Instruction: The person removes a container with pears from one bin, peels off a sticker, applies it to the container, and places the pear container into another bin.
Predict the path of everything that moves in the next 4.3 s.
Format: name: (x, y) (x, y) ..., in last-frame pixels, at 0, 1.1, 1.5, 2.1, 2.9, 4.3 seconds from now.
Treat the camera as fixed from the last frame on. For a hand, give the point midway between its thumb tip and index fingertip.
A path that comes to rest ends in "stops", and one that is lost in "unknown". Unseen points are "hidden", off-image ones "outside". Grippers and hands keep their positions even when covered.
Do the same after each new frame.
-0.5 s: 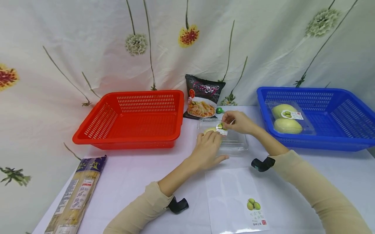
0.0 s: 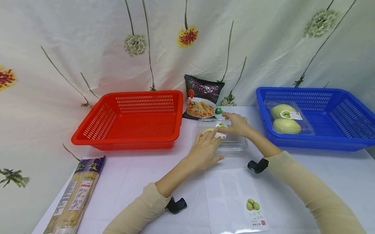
clear plastic container with one pear: (222, 136) (223, 136) (222, 136) (223, 138) (222, 138) (286, 107)
white pear label sticker: (221, 130) (221, 131) (221, 131) (221, 131) (221, 131) (284, 94)
left hand: (215, 148) (207, 126) (208, 118) (203, 121) (201, 138) (260, 107)
right hand: (212, 121) (234, 133) (222, 166) (223, 153) (231, 139) (299, 100)

